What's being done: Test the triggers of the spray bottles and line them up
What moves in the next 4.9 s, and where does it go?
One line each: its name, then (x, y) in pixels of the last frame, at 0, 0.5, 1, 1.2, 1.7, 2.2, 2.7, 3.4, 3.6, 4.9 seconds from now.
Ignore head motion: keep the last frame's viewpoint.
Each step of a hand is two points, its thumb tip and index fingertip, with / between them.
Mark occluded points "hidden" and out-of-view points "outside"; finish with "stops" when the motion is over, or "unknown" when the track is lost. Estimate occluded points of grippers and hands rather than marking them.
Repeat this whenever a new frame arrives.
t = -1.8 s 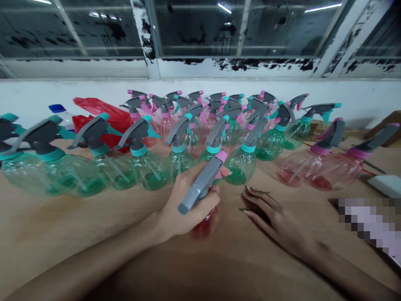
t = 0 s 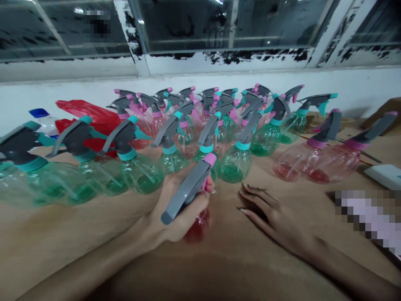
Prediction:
pink spray bottle with grey head: (195, 207) (195, 204) (195, 204) (195, 205) (196, 204) (193, 209) (197, 203) (297, 188) (289, 173) (271, 149)
left hand: (204, 194)/(214, 191) (206, 187)/(209, 194) (206, 188)/(208, 195) (207, 188)/(207, 196) (206, 188)/(209, 190) (204, 195)/(214, 194) (211, 185)/(218, 176) (344, 187)/(326, 160) (331, 188)/(306, 143) (269, 209)/(272, 200)
right hand: (247, 212)/(241, 193) (247, 212)/(240, 193) (247, 212)/(240, 193) (247, 212)/(240, 193) (247, 212)/(241, 193) (247, 212)/(241, 194) (245, 213)/(240, 193) (274, 218)/(275, 192) (282, 197)/(286, 170) (332, 154)/(326, 146)

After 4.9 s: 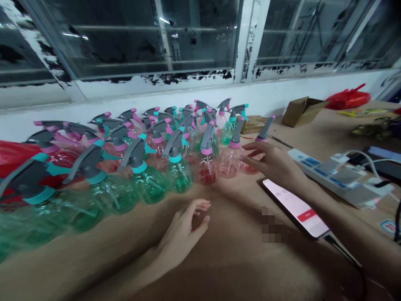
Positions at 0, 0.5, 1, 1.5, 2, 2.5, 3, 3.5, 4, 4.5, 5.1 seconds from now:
pink spray bottle with grey head: (232, 152) (230, 152) (233, 163) (237, 176) (177, 235) (140, 248) (141, 250) (130, 252) (132, 251) (133, 249) (128, 255)
left hand: (206, 216)/(209, 206) (215, 210)/(219, 201) (213, 209)/(216, 201) (221, 201)/(219, 188) (191, 216)/(189, 189) (143, 227)/(158, 201) (146, 233)/(164, 200) (141, 234)/(163, 209) (142, 235)/(164, 205) (143, 235)/(163, 209) (139, 237)/(148, 232)
right hand: (241, 158)/(241, 151) (232, 157)/(237, 149) unknown

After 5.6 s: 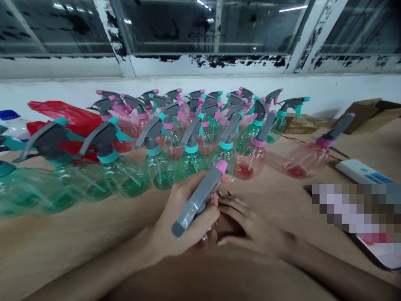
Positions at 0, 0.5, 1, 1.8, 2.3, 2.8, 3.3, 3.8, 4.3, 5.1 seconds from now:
left hand: (212, 203)/(230, 184) (211, 202)/(232, 187) (213, 202)/(230, 190) (208, 206)/(231, 185) (206, 205)/(227, 186) (207, 205)/(230, 185) (206, 206)/(227, 189) (209, 204)/(227, 193) unknown
right hand: (224, 246)/(214, 204) (224, 244)/(215, 205) (227, 218)/(222, 192) (227, 219)/(222, 194) stops

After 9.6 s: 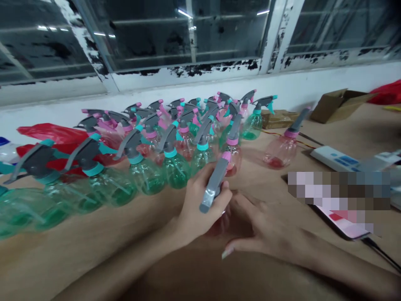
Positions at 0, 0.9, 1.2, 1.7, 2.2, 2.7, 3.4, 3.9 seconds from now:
pink spray bottle with grey head: (217, 203) (264, 154) (257, 146) stops
pink spray bottle with grey head: (286, 143) (286, 143) (286, 143) (286, 143) (281, 140) (301, 146) (168, 217) (147, 220)
left hand: (226, 186)/(231, 174) (242, 205)/(250, 189) (237, 197)/(246, 187) (247, 194)/(257, 185) (252, 194)/(257, 187) (244, 199)/(249, 189) (181, 214)/(170, 173) (151, 206)/(153, 183)
right hand: (227, 252)/(219, 197) (259, 163)/(265, 151) (253, 153)/(259, 145) (266, 151)/(269, 139) (281, 136)/(285, 132) (302, 139)/(301, 136) (170, 220)/(170, 213) (139, 236)/(148, 207)

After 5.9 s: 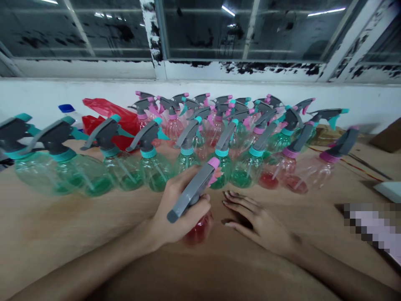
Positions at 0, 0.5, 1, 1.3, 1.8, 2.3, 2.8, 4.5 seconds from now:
left hand: (205, 196)/(215, 190) (205, 194)/(222, 184) (206, 195)/(222, 183) (206, 195)/(220, 187) (205, 194)/(217, 189) (203, 195)/(214, 187) stops

